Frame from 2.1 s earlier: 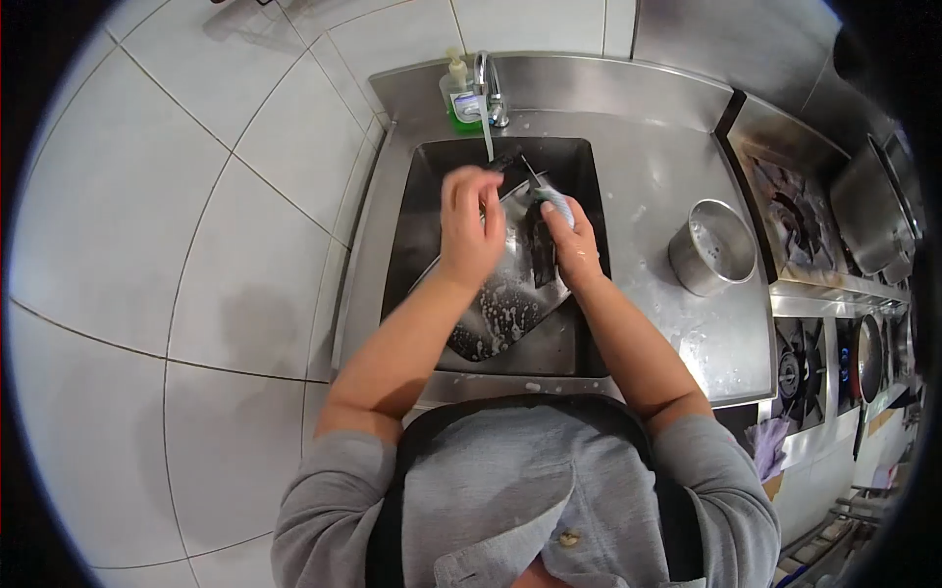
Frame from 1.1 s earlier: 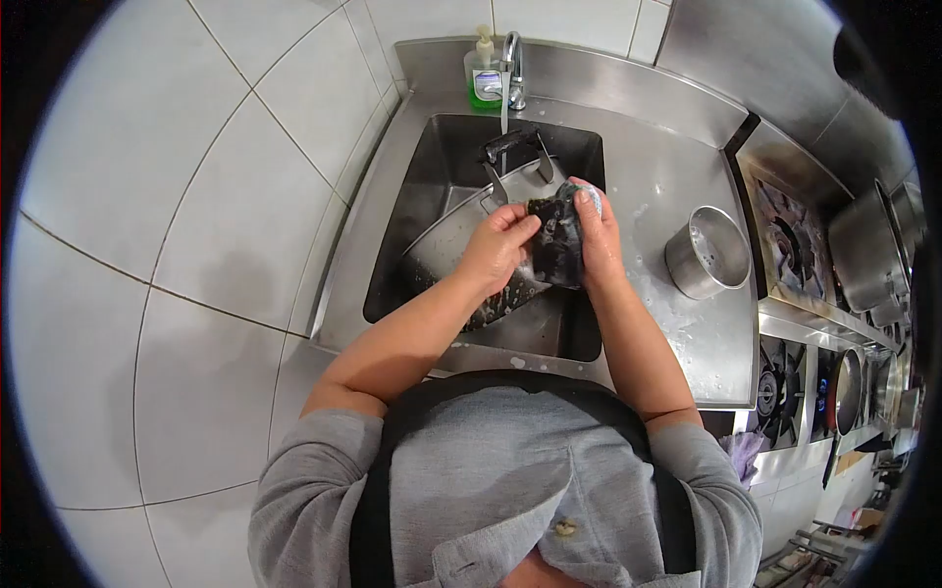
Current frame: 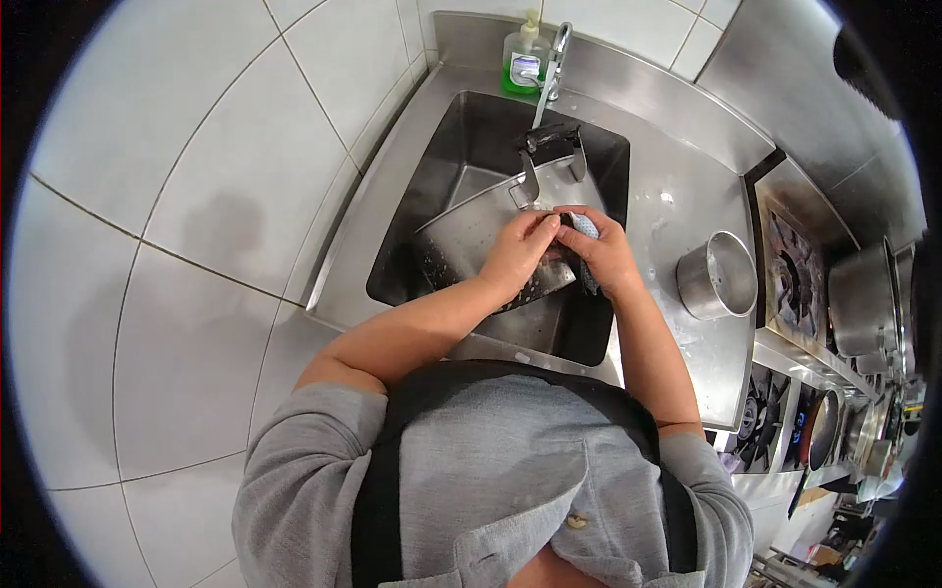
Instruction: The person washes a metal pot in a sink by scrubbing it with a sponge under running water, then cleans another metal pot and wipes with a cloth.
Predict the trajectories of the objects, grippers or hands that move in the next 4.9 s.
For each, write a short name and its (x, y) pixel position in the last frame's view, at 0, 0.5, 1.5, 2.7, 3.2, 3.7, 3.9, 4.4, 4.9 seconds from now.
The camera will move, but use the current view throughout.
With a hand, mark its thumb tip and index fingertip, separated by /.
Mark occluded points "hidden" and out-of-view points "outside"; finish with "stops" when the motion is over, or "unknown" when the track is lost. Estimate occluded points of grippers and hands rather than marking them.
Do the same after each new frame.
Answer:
large steel pot with black handles: (478, 240) (519, 244) (523, 249) (521, 233) (505, 237) (514, 244) (537, 225) (539, 226) (535, 216)
blue sponge with dark scouring pad: (580, 231) (558, 171) (550, 156) (572, 219) (523, 174) (510, 190) (463, 220) (464, 217) (496, 227)
left hand: (552, 216)/(558, 210) (486, 189)/(476, 196) (488, 185)/(477, 194) (504, 170)/(500, 176) (460, 203)/(464, 208) (452, 212)/(457, 221) (451, 212)/(457, 224) (447, 207)/(457, 222) (444, 205)/(445, 218)
right hand: (557, 228)/(557, 214) (551, 177)/(556, 161) (536, 172)/(544, 161) (570, 234)/(582, 206) (528, 185)/(535, 174) (512, 199)/(522, 186) (469, 234)/(473, 220) (473, 231)/(476, 218) (496, 242)/(491, 228)

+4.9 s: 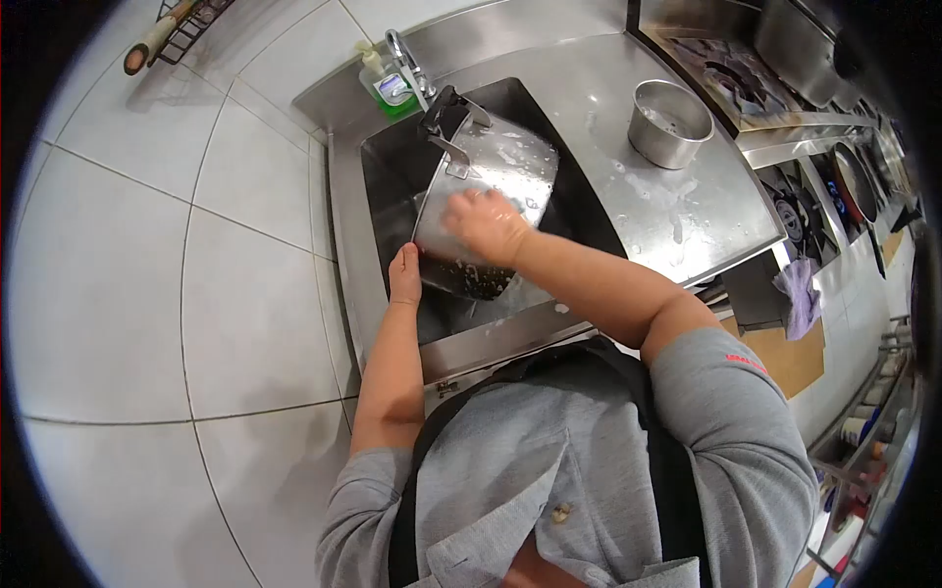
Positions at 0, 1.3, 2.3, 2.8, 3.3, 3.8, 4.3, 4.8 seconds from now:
large steel pot with black handles: (489, 191) (488, 200) (484, 201) (484, 201) (485, 179) (482, 164) (498, 162) (483, 159)
blue sponge with dark scouring pad: (459, 220) (477, 132) (485, 164) (485, 168) (488, 204) (480, 173) (482, 146) (503, 184)
left hand: (411, 237)/(421, 246) (438, 159)/(434, 179) (437, 156)/(430, 175) (435, 158)/(431, 177) (435, 157)/(430, 176) (432, 148)/(426, 162) (433, 143)/(427, 154) (432, 151)/(422, 150)
right hand: (468, 232)/(456, 224) (481, 132)/(475, 126) (493, 162)/(473, 154) (494, 161)/(476, 154) (502, 210)/(470, 190) (489, 183)/(476, 156) (489, 167)/(479, 146) (518, 209)/(496, 180)

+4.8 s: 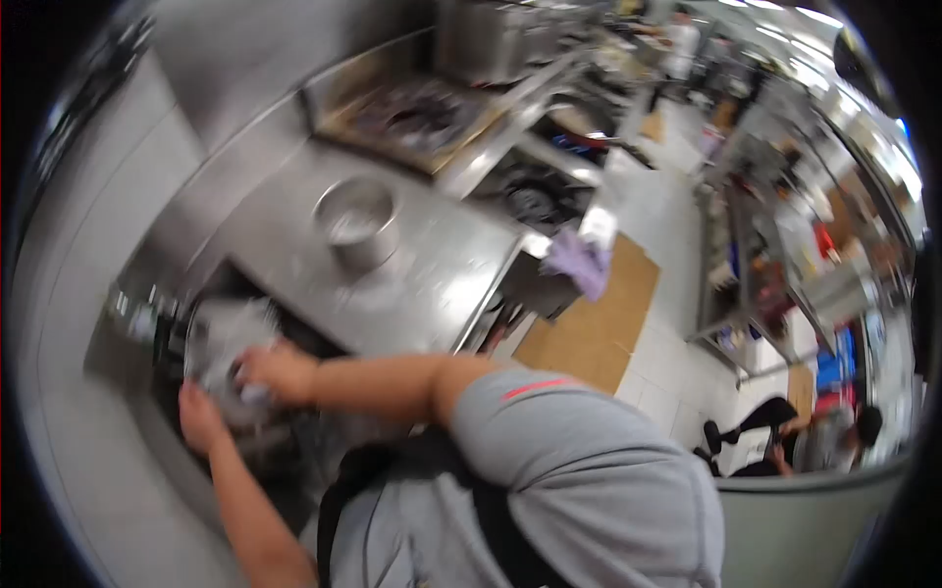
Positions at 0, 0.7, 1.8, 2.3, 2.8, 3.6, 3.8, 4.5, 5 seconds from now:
large steel pot with black handles: (233, 360) (241, 403) (245, 407) (245, 417) (245, 428) (245, 443) (243, 433) hidden hidden
blue sponge with dark scouring pad: (250, 385) (280, 405) (311, 423) (309, 425) (307, 427) (305, 428) (304, 428) hidden hidden
left hand: (192, 380)/(187, 380) (171, 427)/(188, 423) (206, 456)/(196, 454) unknown
right hand: (274, 397)/(243, 386) (305, 403)/(268, 406) (329, 442)/(304, 441) unknown

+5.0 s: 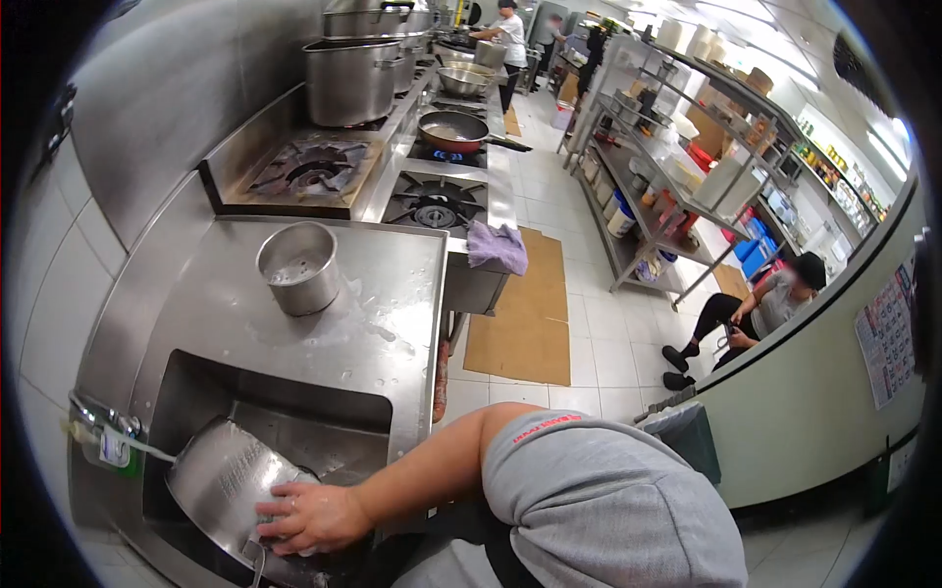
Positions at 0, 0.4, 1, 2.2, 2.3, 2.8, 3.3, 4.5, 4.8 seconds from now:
large steel pot with black handles: hidden (253, 499) (247, 506) (238, 472) (237, 468) (254, 493) (254, 532) (243, 494) (242, 495)
blue sponge with dark scouring pad: hidden (267, 527) (250, 494) (224, 470) (248, 495) (236, 435) (212, 480) (253, 448) (239, 398)

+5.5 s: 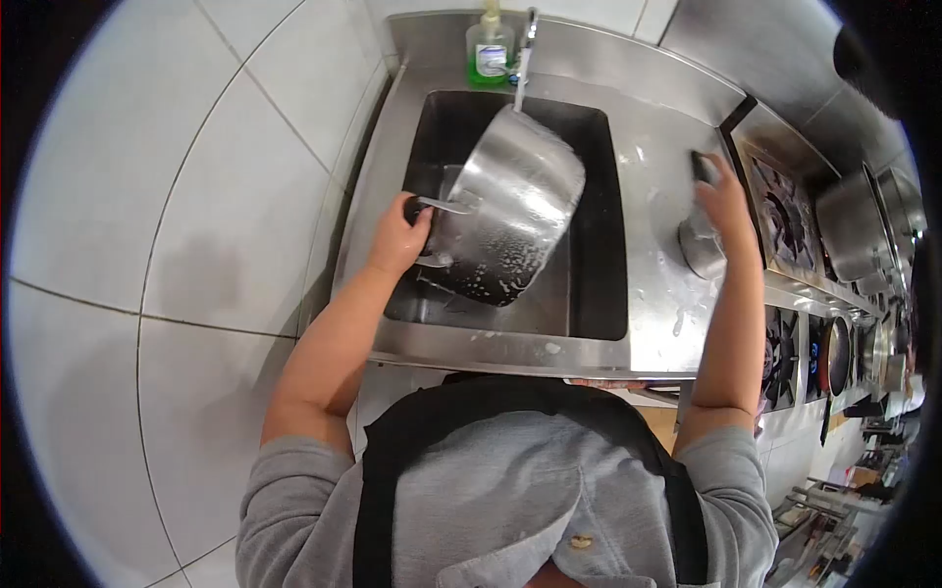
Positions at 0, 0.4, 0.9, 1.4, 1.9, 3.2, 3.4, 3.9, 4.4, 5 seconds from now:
large steel pot with black handles: (505, 209) (490, 220) (484, 218) (491, 219) (492, 220) (506, 217) (507, 218) (491, 216) (489, 216) (509, 214)
blue sponge with dark scouring pad: (705, 169) (510, 188) (512, 161) (500, 198) (485, 189) (507, 182) (507, 186) (493, 173) (497, 178) (494, 166)
left hand: (430, 206)/(414, 193) (427, 202)/(417, 187) (433, 191)/(422, 177) stops
right hand: (698, 184)/(701, 152) (518, 187)/(511, 160) (509, 186)/(495, 156) (503, 217)/(483, 187) (496, 208)/(475, 182) (497, 201)/(525, 170) (498, 202)/(527, 170) (481, 177)/(506, 160) (481, 181)/(509, 160) (482, 183)/(510, 152)

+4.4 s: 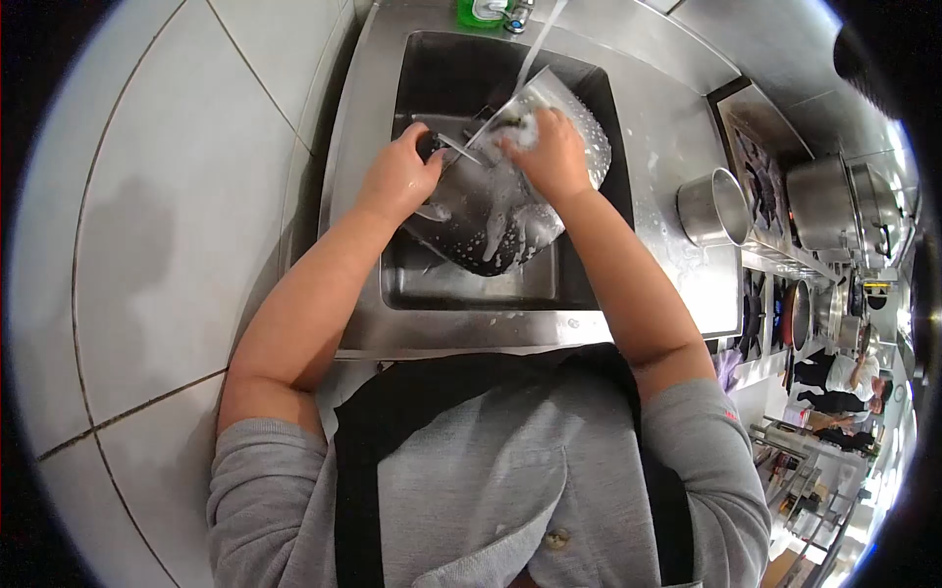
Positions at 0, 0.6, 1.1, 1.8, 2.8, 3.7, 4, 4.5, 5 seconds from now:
large steel pot with black handles: (508, 179) (519, 174) (518, 174) (516, 176) (515, 168) (522, 188) (522, 178) (526, 159) (535, 162)
blue sponge with dark scouring pad: (517, 135) (521, 123) (521, 124) (544, 102) (563, 66) (464, 142) (537, 145) (552, 58) (518, 137)
right hand: (499, 137)/(531, 116) (505, 141)/(541, 109) (523, 143)/(521, 115) (535, 121)/(537, 101) (552, 67)/(567, 58) (474, 158)/(470, 131) (519, 165)/(509, 140) (545, 62)/(550, 57) (521, 142)/(523, 118)

